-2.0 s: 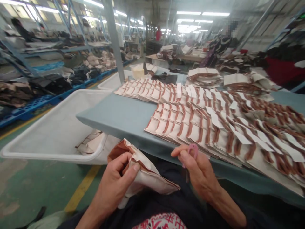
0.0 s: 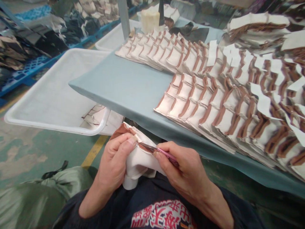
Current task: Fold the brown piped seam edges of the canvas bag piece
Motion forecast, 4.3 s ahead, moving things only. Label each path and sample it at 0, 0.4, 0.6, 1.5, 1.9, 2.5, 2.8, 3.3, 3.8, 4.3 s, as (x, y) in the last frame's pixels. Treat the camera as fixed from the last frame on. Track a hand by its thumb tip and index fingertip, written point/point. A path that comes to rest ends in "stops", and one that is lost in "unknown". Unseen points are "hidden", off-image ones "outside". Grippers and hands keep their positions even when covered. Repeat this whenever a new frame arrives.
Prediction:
cream canvas bag piece with brown lining: (136, 153) (134, 153) (134, 152) (134, 146) (135, 146) (134, 149) (135, 148) (137, 147) stops
pink thread snips: (159, 152) (154, 150) (153, 149) (156, 150) (155, 153) (158, 153) (160, 153) (163, 155) (162, 152) (165, 152)
left hand: (136, 138)/(140, 152) (136, 137)/(140, 151) (135, 138)/(140, 149) (146, 147)/(147, 156) (148, 152)/(147, 162) (149, 152)/(149, 163) (149, 152)/(150, 161) (153, 152)/(152, 163) (153, 152)/(154, 163) (152, 151)/(152, 160)
right hand: (157, 151)/(154, 157) (153, 149)/(151, 152) (153, 148)/(149, 151) (156, 150)/(150, 152) (157, 154)/(151, 155) (158, 156)/(154, 158) (160, 154)/(158, 159) (162, 156)/(159, 159) (161, 153)/(159, 157) (164, 151)/(162, 157)

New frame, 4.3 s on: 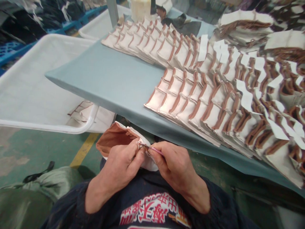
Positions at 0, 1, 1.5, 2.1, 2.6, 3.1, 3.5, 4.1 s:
cream canvas bag piece with brown lining: (126, 144) (141, 145) (130, 143) (129, 142) (129, 143) (125, 144) (126, 146) (125, 147)
pink thread snips: (152, 149) (168, 141) (161, 146) (151, 145) (150, 145) (146, 147) (142, 147) (145, 151)
left hand: (141, 148)/(141, 158) (160, 163)/(157, 173) (142, 157)/(144, 162) (134, 151)/(135, 160) (139, 148)/(135, 161) (133, 147)/(132, 159) (129, 142)/(130, 153) (134, 147)/(131, 157)
right hand: (151, 149)/(150, 154) (164, 142)/(162, 145) (144, 155)/(150, 153) (139, 146)/(143, 149) (140, 149)/(143, 151) (133, 150)/(136, 146) (128, 151)/(135, 154) (132, 154)/(141, 158)

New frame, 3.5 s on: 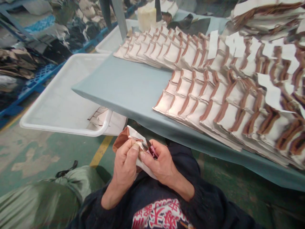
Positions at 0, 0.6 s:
left hand: (139, 144)/(140, 154) (143, 149)/(141, 158)
right hand: (138, 153)/(144, 155) (142, 156)/(151, 159)

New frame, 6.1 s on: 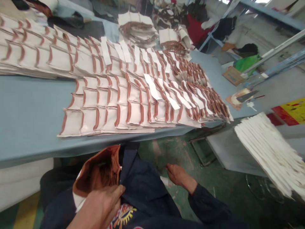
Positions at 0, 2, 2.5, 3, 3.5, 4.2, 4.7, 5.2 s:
cream canvas bag piece with brown lining: (98, 177) hidden outside outside outside outside outside outside

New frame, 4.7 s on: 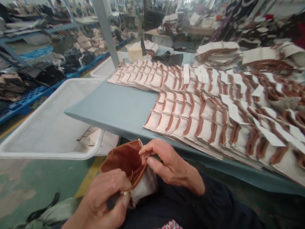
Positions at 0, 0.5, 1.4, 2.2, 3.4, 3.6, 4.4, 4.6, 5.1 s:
cream canvas bag piece with brown lining: (131, 170) (126, 184) (112, 183) (135, 181) (138, 176) (139, 176) (135, 181) (136, 179) (135, 189)
left hand: (126, 185)/(126, 201) (110, 204)/(115, 214) (118, 159)/(117, 167) (121, 176)/(125, 185) unknown
right hand: (148, 157)/(141, 158) (160, 147)/(153, 147) (129, 157)/(124, 141) (132, 180)/(137, 181) (140, 174)/(136, 178) (139, 176)/(137, 179) (144, 181)/(142, 189) (145, 177)/(142, 187) (146, 179)/(153, 192)

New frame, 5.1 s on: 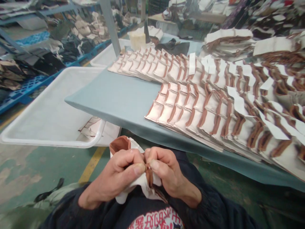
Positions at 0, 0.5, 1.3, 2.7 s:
cream canvas bag piece with brown lining: (136, 172) (142, 167) (154, 166) (148, 166)
left hand: (144, 165)/(132, 177) (142, 162)/(129, 182) (139, 160)/(144, 159) (142, 163)/(143, 177)
right hand: (148, 163)/(154, 176) (146, 163)/(145, 171) (141, 175)/(147, 158) (150, 165)/(148, 166)

